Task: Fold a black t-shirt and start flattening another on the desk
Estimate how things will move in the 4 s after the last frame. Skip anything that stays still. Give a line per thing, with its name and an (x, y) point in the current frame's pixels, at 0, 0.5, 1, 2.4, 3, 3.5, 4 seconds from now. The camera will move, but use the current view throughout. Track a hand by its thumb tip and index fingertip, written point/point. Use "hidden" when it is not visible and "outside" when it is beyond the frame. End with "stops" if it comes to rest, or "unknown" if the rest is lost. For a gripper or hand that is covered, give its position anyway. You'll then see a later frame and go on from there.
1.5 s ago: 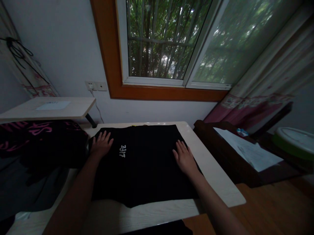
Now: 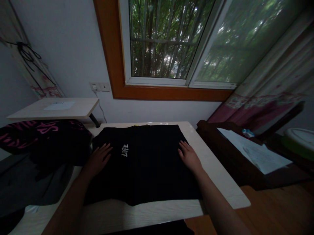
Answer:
left hand: (110, 155)/(113, 148) (110, 154)/(113, 148) (108, 168)/(107, 167) (117, 170)/(120, 157) (96, 175)/(100, 164) (93, 174)/(94, 163) (91, 174)/(90, 164)
right hand: (180, 150)/(178, 143) (179, 150)/(179, 144) (179, 150)/(178, 144) (180, 150)/(179, 144) (189, 155)/(188, 149) (192, 158)/(194, 155) (195, 170)/(201, 173)

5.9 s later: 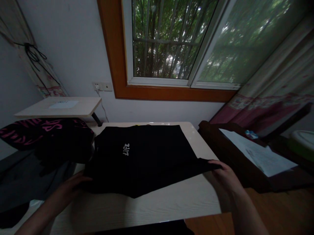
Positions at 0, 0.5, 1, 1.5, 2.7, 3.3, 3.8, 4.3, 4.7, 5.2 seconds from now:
black t-shirt with white and yellow print: (147, 159) (149, 161) (150, 169) (146, 155) (146, 155) (145, 156) (146, 155) (146, 156) (146, 156) (147, 162)
right hand: (209, 167)/(208, 163) (226, 168)/(222, 168) (249, 165)/(249, 165) (201, 133)/(202, 133) (193, 140)/(194, 137) (198, 139)/(200, 137) (184, 132)/(186, 128) (191, 149)/(192, 141) (204, 155)/(202, 151) (203, 157)/(201, 153)

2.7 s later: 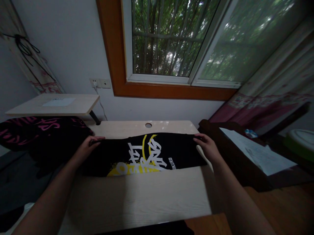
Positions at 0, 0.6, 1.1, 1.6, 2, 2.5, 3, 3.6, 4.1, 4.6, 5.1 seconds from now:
black t-shirt with white and yellow print: (146, 155) (146, 156) (146, 155) (146, 155) (147, 156) (147, 162) (148, 165) stops
left hand: (101, 142)/(97, 142) (99, 140)/(96, 140) (102, 141)/(98, 140) (91, 163)/(88, 152) (83, 165)/(82, 157) (87, 173)/(87, 162) (90, 160)/(92, 155) (106, 156)/(105, 155) (100, 157)/(98, 157) (106, 157)/(107, 149) (104, 153)/(106, 152)
right hand: (195, 139)/(196, 137) (200, 138)/(201, 137) (185, 131)/(186, 128) (192, 149)/(193, 141) (205, 155)/(203, 150) (205, 157)/(202, 152) (199, 149)/(196, 147) (188, 144)/(188, 142) (189, 143)/(190, 141) (189, 144)/(189, 137) (190, 142)/(190, 137)

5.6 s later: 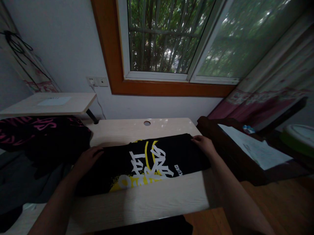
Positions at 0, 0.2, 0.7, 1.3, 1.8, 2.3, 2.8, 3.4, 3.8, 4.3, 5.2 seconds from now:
right hand: (192, 140)/(192, 139) (192, 139)/(191, 136) (192, 139)/(191, 136) (192, 140)/(191, 136) (191, 139)/(190, 135) (190, 139)/(189, 138) (191, 136)/(191, 137) (195, 131)/(195, 134) (192, 131)/(191, 132) (191, 133)/(191, 128) (187, 132)/(186, 130)

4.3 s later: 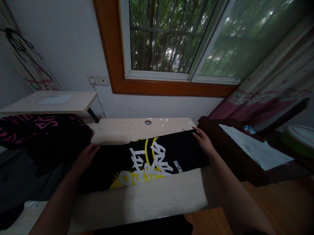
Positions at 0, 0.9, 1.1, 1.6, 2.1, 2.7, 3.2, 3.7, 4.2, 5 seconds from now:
left hand: (100, 147)/(100, 147) (102, 145)/(101, 146) (100, 146)/(101, 145) (134, 159)/(136, 148) (112, 161)/(112, 150) (107, 161)/(106, 151) (132, 156)/(132, 145) (112, 153)/(110, 143) (110, 152)/(108, 143) (98, 160)/(94, 152)
right hand: (192, 133)/(192, 128) (188, 132)/(187, 129) (187, 132)/(186, 129) (157, 149)/(156, 136) (183, 144)/(185, 136) (195, 145)/(195, 139) (151, 150)/(150, 140) (176, 140)/(179, 133) (190, 144)/(192, 138) (194, 143)/(198, 142)

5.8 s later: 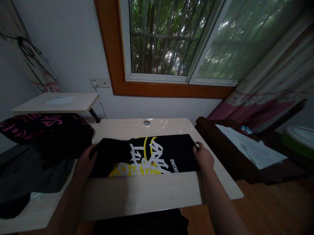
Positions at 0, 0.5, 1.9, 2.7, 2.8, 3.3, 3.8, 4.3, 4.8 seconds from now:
left hand: (96, 151)/(96, 144) (96, 152)/(95, 146) (96, 152)/(96, 146) (95, 152)/(92, 146) (95, 152)/(93, 146) (94, 152)/(93, 146) (112, 154)/(117, 146) (121, 148)/(121, 140) (107, 148)/(107, 139)
right hand: (194, 146)/(197, 144) (194, 147)/(197, 144) (193, 147)/(195, 144) (194, 146)/(196, 139) (193, 147)/(194, 140) (195, 147)/(199, 144) (177, 145)/(174, 142) (155, 148)/(153, 140) (180, 140)/(181, 134)

